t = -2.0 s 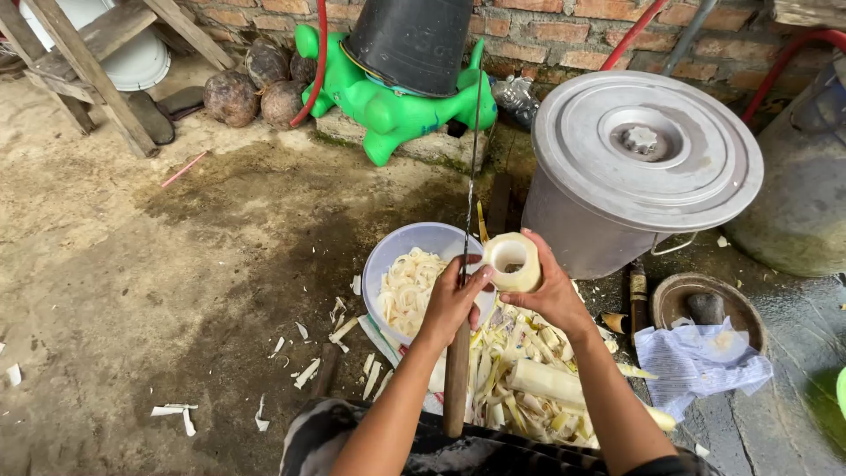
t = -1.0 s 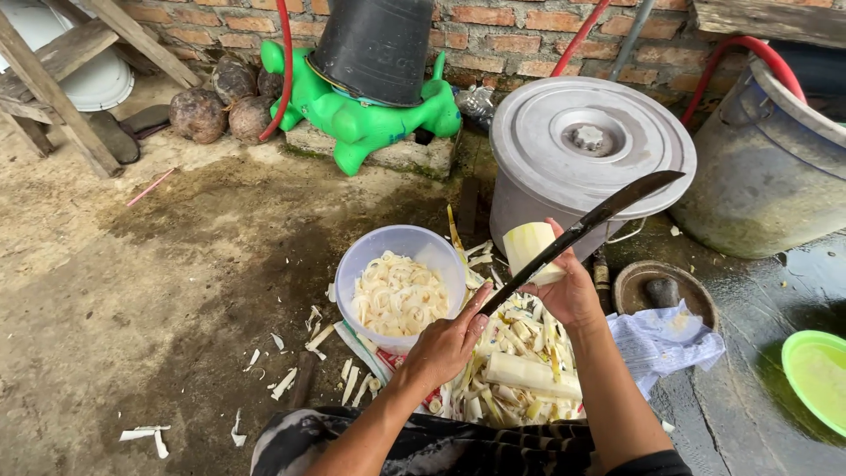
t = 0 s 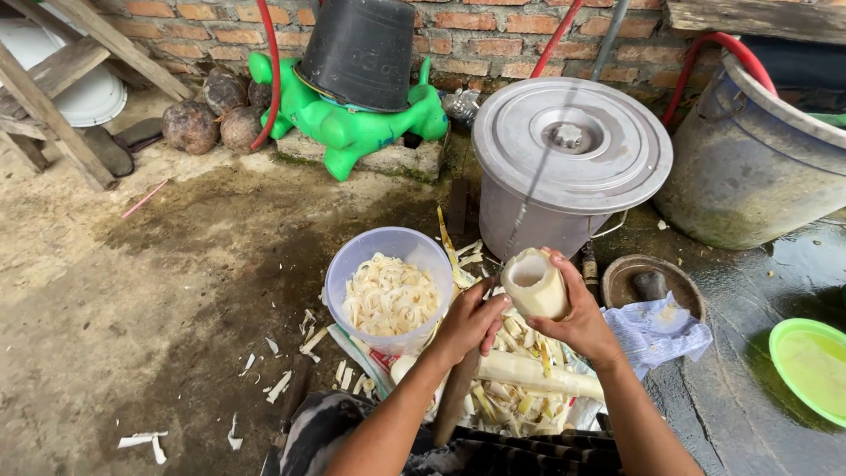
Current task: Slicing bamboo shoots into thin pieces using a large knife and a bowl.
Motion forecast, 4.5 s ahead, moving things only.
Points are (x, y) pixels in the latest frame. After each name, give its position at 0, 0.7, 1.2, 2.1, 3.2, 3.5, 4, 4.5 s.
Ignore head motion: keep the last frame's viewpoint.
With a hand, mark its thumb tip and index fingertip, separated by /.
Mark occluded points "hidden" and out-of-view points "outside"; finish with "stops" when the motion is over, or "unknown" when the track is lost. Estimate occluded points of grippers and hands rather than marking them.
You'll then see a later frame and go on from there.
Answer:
large knife with wooden handle: (509, 245) (502, 236) (533, 272) (520, 241) (575, 277) (586, 253) (576, 265) (555, 221)
short hollow bamboo shoot piece: (535, 284) (532, 281) (539, 267) (554, 280) (582, 274) (575, 281) (591, 279) (574, 292)
left hand: (511, 297)/(514, 285) (478, 280)/(488, 283) (490, 317)/(491, 281) (491, 287)/(493, 262) (523, 316)/(523, 278) (538, 295)/(538, 259) (529, 305)/(523, 271) (526, 262)/(527, 236)
right hand: (529, 323)/(549, 255) (543, 280)/(536, 244) (561, 254)/(538, 250) (587, 264)/(547, 250) (605, 263)/(580, 249) (595, 268)/(571, 259) (619, 258)/(585, 248) (598, 275)/(566, 261)

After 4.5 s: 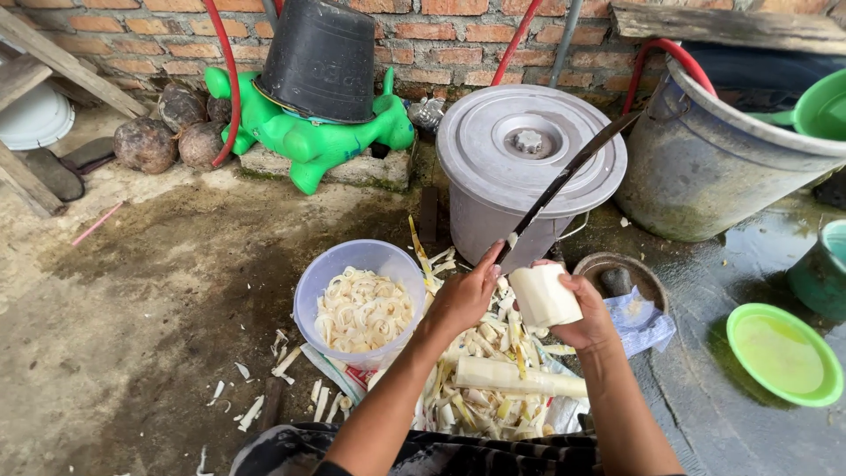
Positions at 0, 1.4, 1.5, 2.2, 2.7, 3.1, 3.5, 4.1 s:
large knife with wooden handle: (521, 227) (546, 236) (566, 268) (564, 282) (542, 219) (562, 281) (539, 227) (500, 294)
short hollow bamboo shoot piece: (545, 295) (558, 291) (569, 284) (562, 276) (556, 294) (558, 278) (556, 293) (564, 258)
left hand: (496, 269)/(496, 243) (507, 281)/(504, 248) (512, 312)/(509, 277) (511, 328)/(509, 289) (512, 270)/(506, 240) (513, 325)/(511, 285) (513, 274)/(508, 241) (486, 327)/(481, 305)
right hand: (565, 278)/(535, 265) (584, 268)/(540, 262) (596, 261)/(559, 254) (591, 257)/(551, 249) (583, 276)/(539, 261) (585, 263)/(549, 254) (581, 276)/(543, 259) (588, 251)/(564, 243)

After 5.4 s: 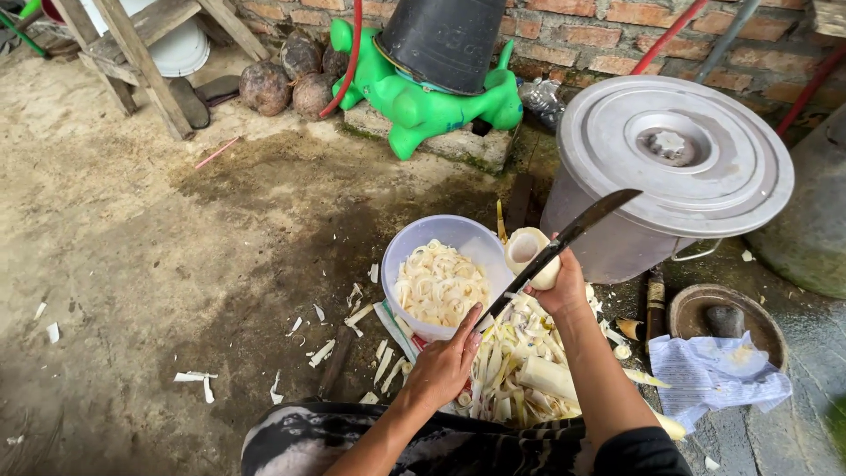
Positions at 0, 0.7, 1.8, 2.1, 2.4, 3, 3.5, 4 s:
large knife with wooden handle: (518, 282) (497, 278) (500, 275) (468, 260) (490, 273) (461, 258) (498, 275) (484, 244)
short hollow bamboo shoot piece: (533, 258) (518, 264) (523, 252) (506, 272) (516, 256) (500, 274) (518, 257) (497, 279)
left hand: (478, 335)/(473, 299) (467, 321)/(465, 296) (470, 329)/(466, 299) (456, 298)/(455, 278) (466, 315)/(464, 296) (454, 289)/(453, 276) (473, 320)/(473, 296) (469, 284)/(465, 266)
right hand: (562, 235)/(540, 243) (539, 239)/(525, 246) (550, 233)/(532, 237) (523, 249)/(509, 254) (538, 240)/(522, 239) (519, 249)/(504, 254) (542, 236)/(524, 238) (509, 253)/(492, 260)

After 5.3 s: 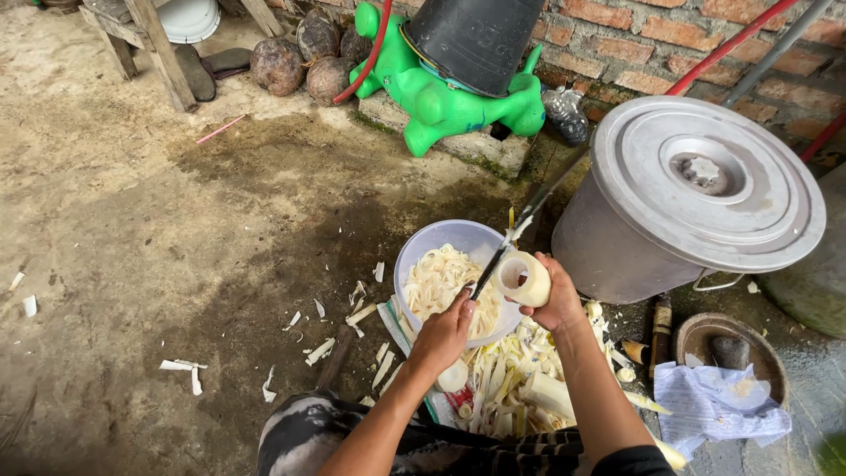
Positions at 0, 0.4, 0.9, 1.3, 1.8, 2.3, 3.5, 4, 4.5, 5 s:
large knife with wooden handle: (492, 266) (526, 284) (516, 279) (529, 285) (481, 265) (527, 286) (513, 262) (523, 285) (492, 255) (483, 259)
short hollow bamboo shoot piece: (524, 279) (533, 268) (533, 274) (531, 273) (517, 288) (544, 262) (530, 281) (542, 264) (532, 279) (557, 258)
left hand: (469, 306)/(463, 290) (480, 332)/(480, 305) (479, 321)/(477, 298) (486, 333)/(486, 303) (471, 299)/(467, 285) (489, 339)/(488, 312) (486, 304)/(484, 282) (491, 328)/(493, 321) (479, 289)/(480, 289) (476, 288)/(485, 289)
right hand: (542, 253)/(524, 258) (560, 250)/(545, 248) (553, 252)/(536, 255) (560, 254)/(543, 252) (534, 260)/(517, 263) (577, 247)/(561, 243) (551, 257)/(535, 258) (571, 252)/(557, 242) (554, 257)/(533, 257) (596, 244)/(553, 239)

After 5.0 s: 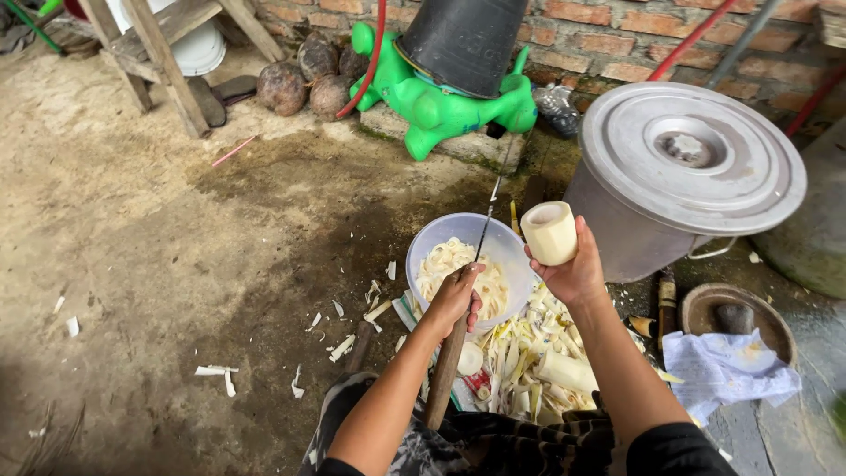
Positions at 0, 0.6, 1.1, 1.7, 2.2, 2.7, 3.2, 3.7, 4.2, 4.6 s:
large knife with wooden handle: (481, 241) (517, 249) (524, 276) (489, 230) (532, 255) (507, 244) (516, 247) (521, 246) (515, 236) (519, 241)
short hollow bamboo shoot piece: (550, 233) (558, 235) (558, 230) (529, 253) (555, 229) (543, 234) (541, 235) (545, 232) (536, 244) (544, 238)
left hand: (477, 267)/(486, 269) (502, 288)/(505, 294) (496, 322)/(491, 312) (483, 258)/(488, 268) (504, 299)/(503, 295) (491, 276)/(498, 278) (497, 287)/(498, 286) (499, 284)/(502, 291) (493, 273)/(493, 272) (495, 281)/(497, 285)
right hand: (584, 216)/(545, 216) (594, 214)/(576, 214) (593, 212)/(583, 208) (546, 224)/(529, 228) (588, 214)/(576, 209) (572, 217)/(557, 213) (567, 221)/(556, 214) (576, 214)/(556, 208) (557, 224)/(538, 222) (571, 218)/(555, 214)

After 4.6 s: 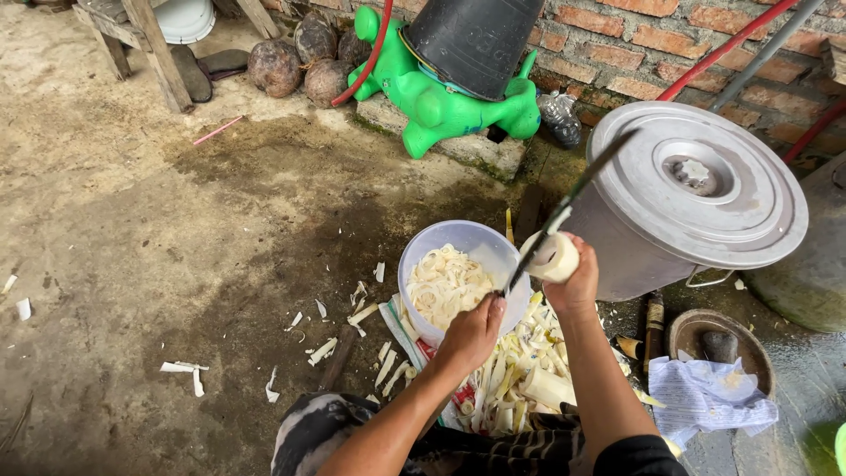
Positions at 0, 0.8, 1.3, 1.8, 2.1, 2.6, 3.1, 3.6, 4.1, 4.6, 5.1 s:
large knife with wooden handle: (526, 259) (514, 261) (529, 264) (503, 237) (533, 259) (522, 249) (484, 240) (531, 263) (516, 258) (487, 245) (533, 273)
short hollow bamboo shoot piece: (550, 257) (545, 258) (546, 260) (519, 288) (549, 258) (537, 267) (516, 266) (544, 251) (539, 263) (516, 273) (546, 259)
left hand: (498, 298)/(498, 301) (489, 296)/(495, 303) (503, 302)/(499, 296) (487, 272)/(487, 281) (505, 296)/(500, 297) (496, 284)/(495, 281) (483, 265)/(491, 277) (499, 299)/(498, 307) (492, 298)/(487, 308) (475, 273)/(478, 287) (497, 311)/(493, 311)
right hand: (579, 239)/(563, 233) (573, 242)/(555, 234) (574, 244)/(557, 238) (527, 257)/(504, 270) (578, 246)/(563, 236) (559, 246)/(538, 248) (547, 241)/(513, 242) (576, 236)/(548, 234) (564, 245)/(540, 244) (537, 246)/(510, 252) (572, 242)/(540, 240)

